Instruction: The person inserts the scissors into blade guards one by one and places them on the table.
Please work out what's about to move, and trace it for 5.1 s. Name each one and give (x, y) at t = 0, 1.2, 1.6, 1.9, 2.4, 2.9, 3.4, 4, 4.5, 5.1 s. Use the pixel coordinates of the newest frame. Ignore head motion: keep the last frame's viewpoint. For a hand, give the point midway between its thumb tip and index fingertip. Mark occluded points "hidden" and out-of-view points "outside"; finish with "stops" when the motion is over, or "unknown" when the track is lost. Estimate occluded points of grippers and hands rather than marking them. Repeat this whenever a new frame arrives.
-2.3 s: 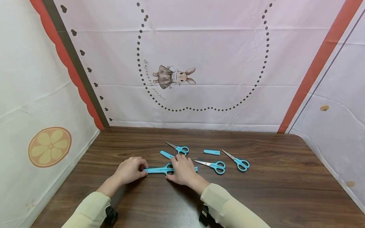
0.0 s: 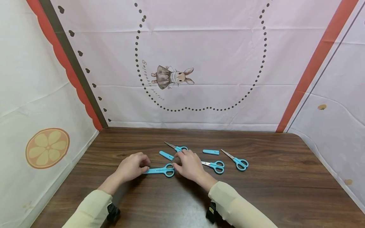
left hand: (147, 168) (155, 156) (158, 153) (160, 152) (161, 153) (162, 154) (162, 155) (162, 156) (158, 157) (156, 157)
right hand: (172, 161) (178, 151) stops

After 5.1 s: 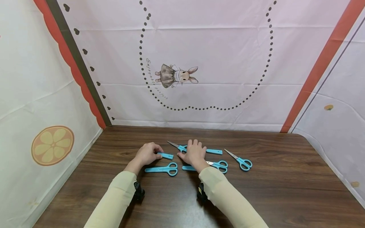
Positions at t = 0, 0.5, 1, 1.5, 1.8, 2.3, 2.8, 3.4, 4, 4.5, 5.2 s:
blue-handled scissors: (180, 147) (181, 146) (182, 147) (183, 147) (184, 147) (184, 146) (186, 147) (187, 148) (191, 151) (195, 152) (205, 155)
right hand: (182, 149) (184, 149) (186, 148) (187, 148) (187, 147) (188, 146) (189, 146) (191, 147) (195, 150) (200, 152) (210, 154)

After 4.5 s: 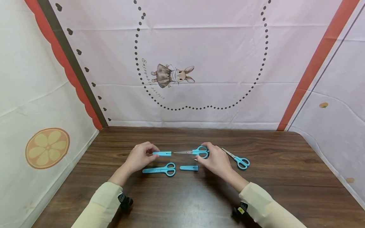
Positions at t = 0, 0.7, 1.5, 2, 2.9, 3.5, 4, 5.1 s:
blue-handled scissors: (193, 152) (202, 154) (210, 156) (211, 157) (212, 159) (211, 159) (209, 159) (206, 158)
blue blade guard: (163, 153) (166, 154) (174, 157) (180, 158) (183, 158) (184, 158) (186, 159) (190, 158)
left hand: (156, 155) (160, 156) (168, 160) (174, 160) (177, 160) (178, 160) (180, 161) (184, 160)
right hand: (198, 152) (207, 154) (215, 156) (216, 157) (217, 158) (215, 158) (212, 157) (210, 158)

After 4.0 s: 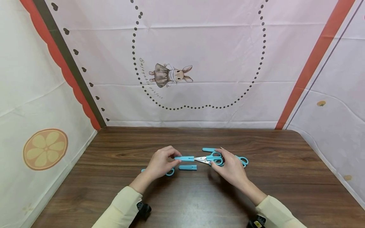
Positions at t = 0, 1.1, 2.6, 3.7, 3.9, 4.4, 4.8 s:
left hand: (179, 160) (182, 159) (183, 160) (184, 159) stops

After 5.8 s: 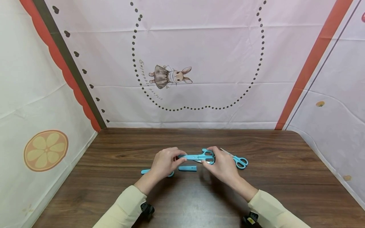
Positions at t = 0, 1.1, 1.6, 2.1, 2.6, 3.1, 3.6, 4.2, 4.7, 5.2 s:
blue-handled scissors: (199, 157) (191, 158) (189, 156) (185, 154) (182, 153) (180, 152) (178, 151) (175, 151) stops
blue blade guard: (190, 157) (182, 158) (179, 156) (175, 155) (172, 153) (171, 152) (169, 152) stops
left hand: (184, 159) (176, 160) (173, 158) (170, 157) (167, 155) (164, 154) (162, 153) (159, 154) stops
right hand: (203, 156) (196, 159) (193, 156) (189, 155) (186, 153) (185, 152) (182, 151) (179, 151) stops

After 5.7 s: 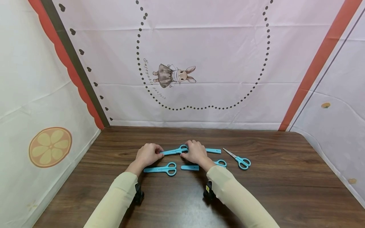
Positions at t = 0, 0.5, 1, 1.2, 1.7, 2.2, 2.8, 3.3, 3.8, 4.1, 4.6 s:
left hand: (161, 155) (160, 155) (160, 155) (160, 156) (159, 154) (160, 152) (164, 153) (169, 153) (175, 156) (179, 158) (183, 161)
right hand: (181, 149) (181, 149) (181, 149) (181, 149) (182, 148) (184, 147) (185, 147) (188, 146) (193, 148) (196, 149) (204, 151)

